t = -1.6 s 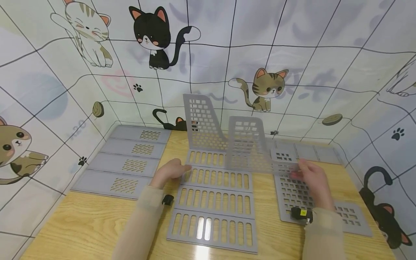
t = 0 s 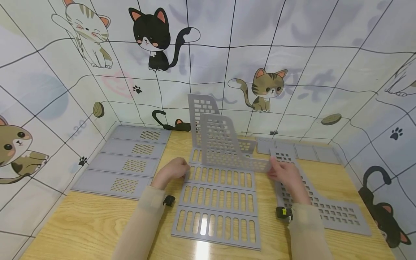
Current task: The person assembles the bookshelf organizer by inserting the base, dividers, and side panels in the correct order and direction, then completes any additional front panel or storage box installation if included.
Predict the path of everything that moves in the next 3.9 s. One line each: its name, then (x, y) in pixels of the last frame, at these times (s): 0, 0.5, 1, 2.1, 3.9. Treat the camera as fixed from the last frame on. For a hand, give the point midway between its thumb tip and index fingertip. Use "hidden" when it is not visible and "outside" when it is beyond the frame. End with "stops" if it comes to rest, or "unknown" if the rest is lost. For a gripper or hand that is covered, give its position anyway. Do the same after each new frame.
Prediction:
gray slotted organizer base with end panel: (218, 187) (218, 187) (219, 187) (216, 177) (216, 177)
gray L-shaped lattice divider: (222, 147) (214, 145) (210, 144) (208, 135) (208, 135)
right hand: (273, 163) (266, 161) (261, 161) (255, 159) unknown

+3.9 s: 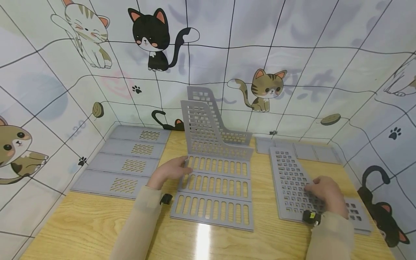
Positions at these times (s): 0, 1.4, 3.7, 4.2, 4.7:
gray L-shaped lattice divider: hidden (281, 158) hidden (260, 160) (246, 157)
left hand: (192, 162) (193, 161) (190, 173) stops

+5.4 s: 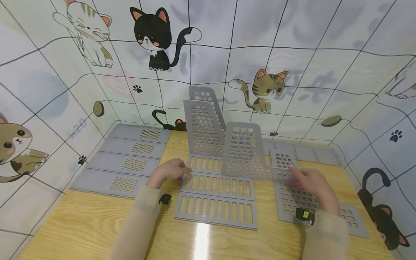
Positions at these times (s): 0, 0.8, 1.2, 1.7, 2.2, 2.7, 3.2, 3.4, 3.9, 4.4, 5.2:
gray L-shaped lattice divider: (246, 156) (233, 155) (225, 154) (218, 154) (212, 154) (210, 153) (207, 152) (206, 151) (203, 147) stops
right hand: (296, 169) (281, 167) (272, 167) (266, 168) (260, 172) (258, 171) (254, 170) (251, 166) (258, 167) (301, 175) (309, 189)

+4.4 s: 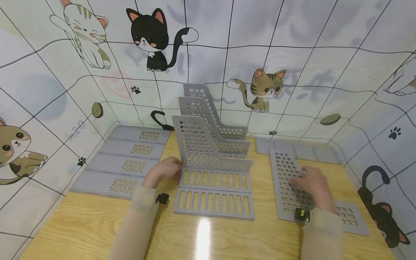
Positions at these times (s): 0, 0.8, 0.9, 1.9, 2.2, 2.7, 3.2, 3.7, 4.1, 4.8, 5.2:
gray L-shaped lattice divider: (296, 193) (296, 191) (296, 191) (284, 171) (282, 167) (279, 166) (279, 171) (258, 169) (247, 169) (248, 169) (239, 168)
right hand: (300, 175) (309, 188) (308, 188) (294, 171) (290, 168) (287, 168) (283, 177) (269, 180) (264, 180) (286, 186) (280, 187)

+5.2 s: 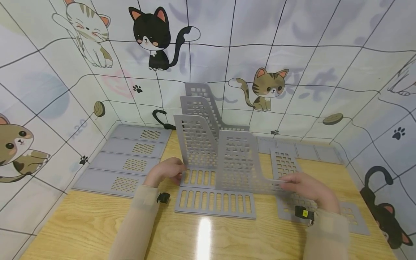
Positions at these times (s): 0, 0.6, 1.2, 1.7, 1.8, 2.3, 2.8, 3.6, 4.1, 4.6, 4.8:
gray L-shaped lattice divider: (241, 167) (224, 166) (209, 166) (209, 165) (208, 164) (202, 166) (202, 165) (198, 156) stops
left hand: (188, 168) (189, 170) (190, 171) (185, 176) (185, 176) (188, 175) (187, 175) (185, 167) (181, 162) stops
right hand: (282, 187) (269, 185) (258, 186) (261, 186) (260, 185) (254, 186) (253, 187) (246, 180) (272, 180) (310, 191) (311, 192)

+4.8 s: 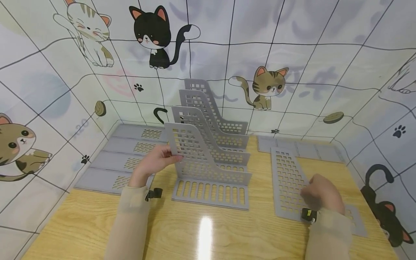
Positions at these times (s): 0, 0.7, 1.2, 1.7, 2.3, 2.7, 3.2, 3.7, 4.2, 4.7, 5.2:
gray L-shaped lattice side panel: (295, 190) (289, 181) (282, 171) (281, 179) (282, 185) (273, 184) (248, 185) (246, 187) (245, 185) (243, 185) (230, 193)
left hand: (183, 160) (185, 158) (184, 161) (179, 176) (182, 179) (183, 179) (183, 179) (180, 172) (176, 153) stops
right hand: (311, 191) (304, 182) (292, 176) (291, 186) (291, 195) (283, 197) (259, 196) (279, 200) (304, 207) (303, 207) (289, 212)

